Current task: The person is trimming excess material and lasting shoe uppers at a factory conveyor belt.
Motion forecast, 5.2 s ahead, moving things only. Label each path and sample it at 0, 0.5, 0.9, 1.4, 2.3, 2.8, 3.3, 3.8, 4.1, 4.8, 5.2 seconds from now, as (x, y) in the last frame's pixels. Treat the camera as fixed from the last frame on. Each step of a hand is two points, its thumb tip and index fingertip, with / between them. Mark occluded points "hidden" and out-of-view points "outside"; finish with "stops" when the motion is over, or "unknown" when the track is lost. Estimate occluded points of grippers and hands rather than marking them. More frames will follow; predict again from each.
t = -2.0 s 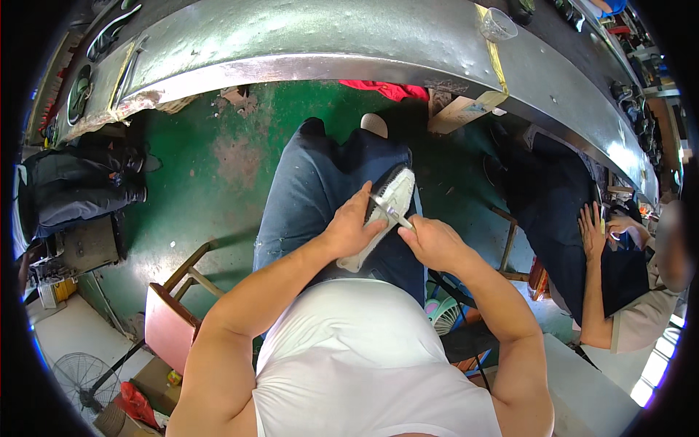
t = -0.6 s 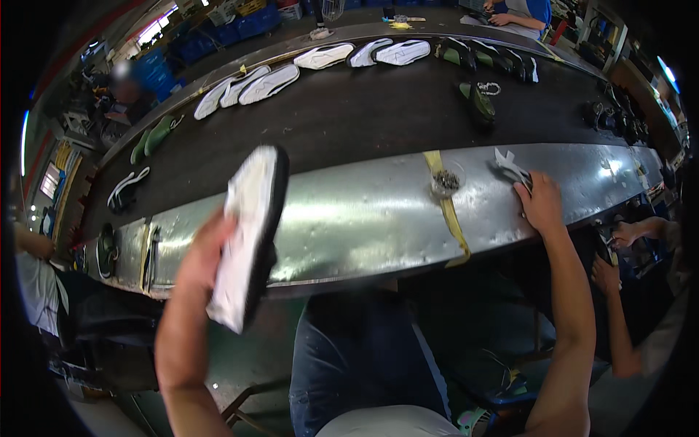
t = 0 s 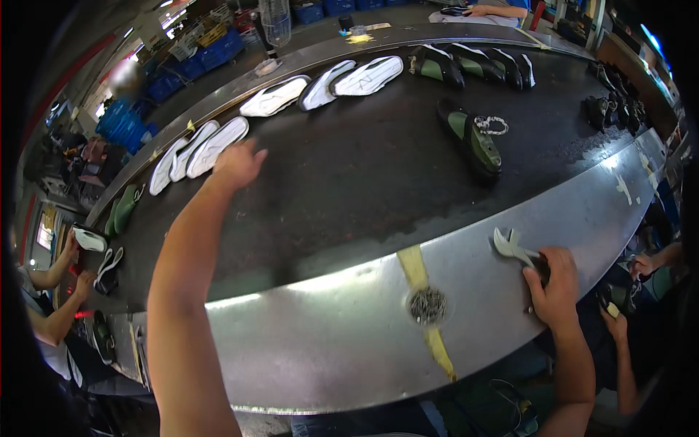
metal lasting pliers: (520, 253) (517, 272) (512, 260) (505, 239) outside outside outside outside outside outside outside
green and black shoe with white underside: (200, 270) (206, 243) stops
green and black shoe with white underside: (368, 76) (377, 76) (364, 108) (207, 384) outside outside outside outside outside outside outside
green and black shoe with white underside: (325, 84) (341, 71) (333, 98) (175, 349) stops
left hand: (264, 156)/(251, 147) (362, 85)/(330, 82) (347, 127)/(317, 127) (204, 406)/(184, 382) outside/(304, 426) outside (332, 430)/(326, 415) outside/(323, 427) outside outside outside
right hand: (529, 272)/(543, 252) (520, 286)/(538, 263) (517, 281)/(533, 258) (516, 257)/(529, 238) outside outside outside outside outside outside outside

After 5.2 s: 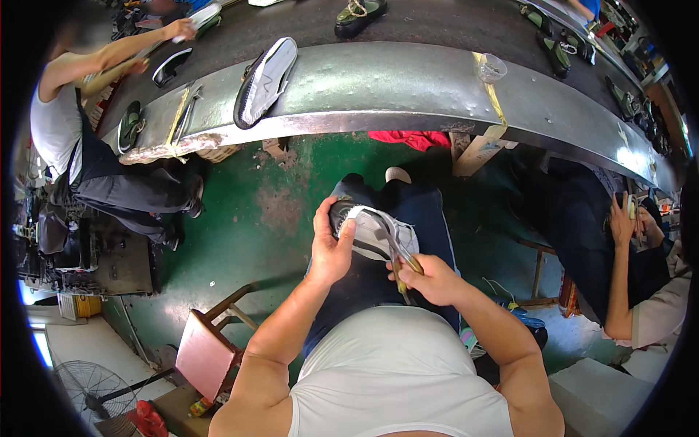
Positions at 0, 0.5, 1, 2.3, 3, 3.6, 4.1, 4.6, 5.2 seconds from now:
metal lasting pliers: (398, 257) (389, 244) (453, 238) (426, 260) (423, 243) (432, 256) (421, 221) (415, 252) (461, 252)
green and black shoe with white underside: (374, 231) (377, 227) (411, 249) (405, 242) (407, 238) (413, 238) (409, 239) (405, 246) (388, 219)
left hand: (352, 223)/(332, 196) (358, 220)/(346, 193) (403, 236)/(391, 217) (383, 243)/(381, 234) (392, 248)/(384, 227) (402, 259)/(409, 235) (406, 258)/(412, 231) (395, 268)/(380, 243) (394, 226)/(382, 186)
right hand: (400, 273)/(393, 269) (382, 266)/(382, 262) (444, 266)/(443, 258) (441, 277)/(440, 256) (441, 248)/(443, 243) (443, 261)/(444, 253) (427, 232)/(437, 236) (423, 263)/(432, 271) (458, 278)/(453, 264)

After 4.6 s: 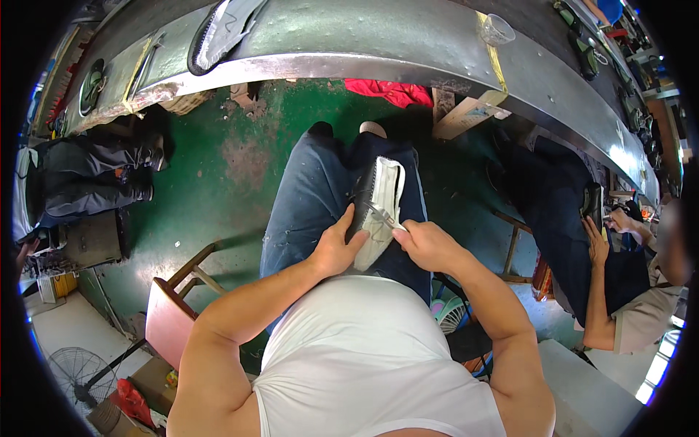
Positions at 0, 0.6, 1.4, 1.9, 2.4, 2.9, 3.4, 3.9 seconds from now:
metal lasting pliers: (388, 220) (438, 224) (403, 206) (401, 189) (401, 206) (403, 163) (390, 192) (392, 214)
green and black shoe with white underside: (377, 211) (359, 183) (386, 197) (381, 193) (383, 192) (382, 193) (383, 193) (377, 190)
left hand: (365, 235)/(349, 206) (366, 193)/(355, 144) (362, 201)/(364, 189) (373, 195)/(361, 173) (372, 199)/(379, 165) (374, 200)/(387, 176) (373, 208)/(358, 169) (366, 219)/(352, 179)
right hand: (396, 233)/(404, 241) (434, 252)/(429, 236) (418, 230)/(429, 224) (408, 207)/(417, 203) (398, 221)/(392, 227) (407, 183)/(416, 197) (398, 208)/(409, 216) (401, 228)/(404, 234)

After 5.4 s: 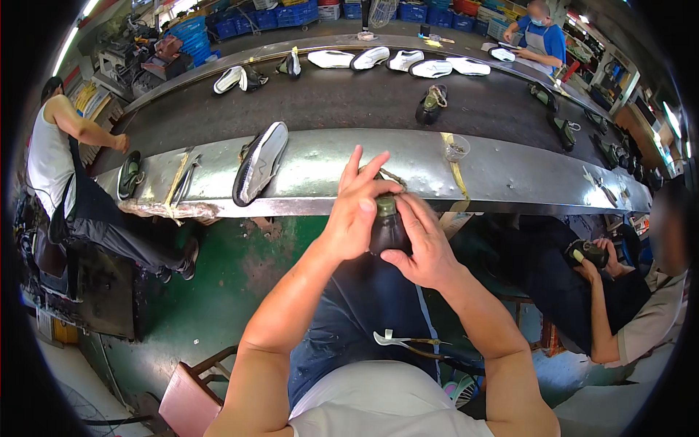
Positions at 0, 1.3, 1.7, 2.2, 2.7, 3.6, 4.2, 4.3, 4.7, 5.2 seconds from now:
metal lasting pliers: (406, 343) (406, 343) (412, 337) (346, 135) (353, 175) (525, 168) (530, 212) (531, 213) (524, 204) (502, 170)
green and black shoe with white underside: (388, 219) (347, 190) (347, 151) (352, 158) (359, 150) (447, 111) stops
green and black shoe with white underside: (291, 64) (291, 64) (291, 64) (291, 64) (291, 64) (291, 64) (291, 64) (291, 64) (355, 37) (344, 62)
green and black shoe with white underside: (331, 59) (331, 59) (331, 59) (331, 59) (331, 59) (331, 59) (331, 59) (331, 59) (376, 40) (360, 71)
left hand: (366, 198)/(388, 175) (349, 214)/(318, 187) (360, 186)/(327, 164) (362, 188)/(332, 168) (371, 189)/(341, 168) (398, 110)/(402, 99) (356, 58)/(349, 40) (359, 62)/(347, 46) (355, 70)/(332, 66) (348, 100)/(323, 103)
right hand: (380, 259)/(398, 199) (392, 294)/(396, 266) (426, 349)/(421, 335) (380, 178)/(374, 192) (385, 189)/(384, 203) (521, 190)/(531, 184) (515, 216)/(532, 220) (515, 214)/(532, 220) (512, 213)/(528, 211) (504, 192)/(514, 185)

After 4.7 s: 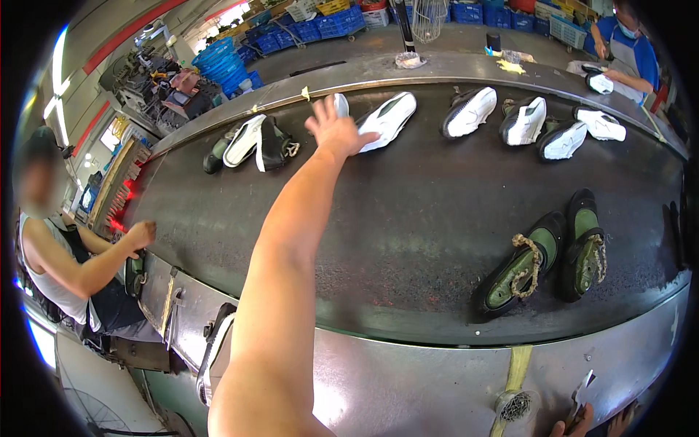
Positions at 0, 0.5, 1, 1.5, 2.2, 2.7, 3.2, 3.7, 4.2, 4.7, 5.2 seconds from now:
metal lasting pliers: (579, 402) (571, 384) (565, 381) outside outside outside outside outside outside outside outside
green and black shoe with white underside: (217, 350) (217, 350) (217, 350) (221, 408) outside outside outside outside outside outside outside
green and black shoe with white underside: (337, 109) (329, 196) (262, 360) (253, 388) stops
green and black shoe with white underside: (382, 121) (360, 227) (300, 395) stops
left hand: (377, 135)/(343, 128) (344, 250)/(313, 233) (251, 404)/(227, 379) (222, 429)/(219, 396) outside/(384, 425) outside outside outside outside outside outside
right hand: (556, 419)/(582, 401) (560, 398)/(580, 383) (561, 380)/(583, 364) (518, 436)/(538, 420) outside outside outside outside outside outside outside

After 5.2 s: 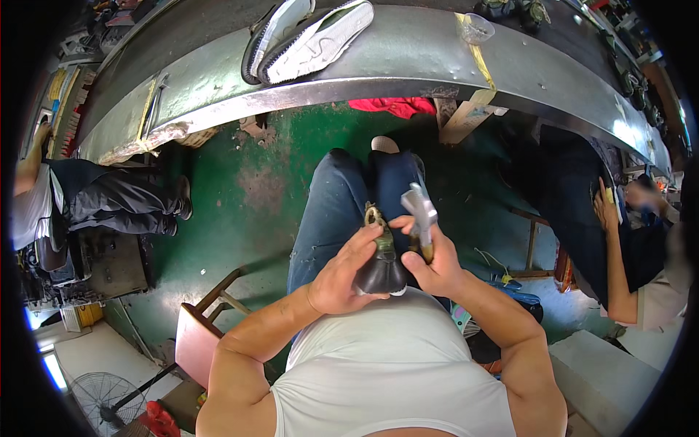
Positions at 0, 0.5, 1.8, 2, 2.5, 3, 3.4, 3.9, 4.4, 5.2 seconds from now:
metal lasting pliers: (422, 219) (420, 183) (403, 244) (394, 246) (413, 226) (421, 196) (406, 227) (453, 217) (430, 242) (423, 233)
green and black shoe with white underside: (380, 253) (383, 230) (392, 228) (387, 222) (392, 214) (400, 222) (393, 229) (381, 197) (402, 220) (402, 223)
left hand: (385, 293)/(377, 239) (381, 258)/(361, 207) (356, 219)/(376, 221) (355, 215)/(365, 217) (382, 231)/(385, 205) (402, 244)/(407, 213) (387, 252)/(372, 219) (385, 210)/(368, 167) (387, 226)/(383, 212) (388, 231)/(383, 205)
right hand: (404, 252)/(405, 229) (407, 213)/(404, 205) (422, 263)/(429, 255) (411, 264)/(416, 257) (428, 246)/(432, 241) (423, 222)/(431, 222) (420, 245)/(427, 249) (451, 235)/(443, 239) (440, 270)/(437, 261) (451, 243)/(450, 235)

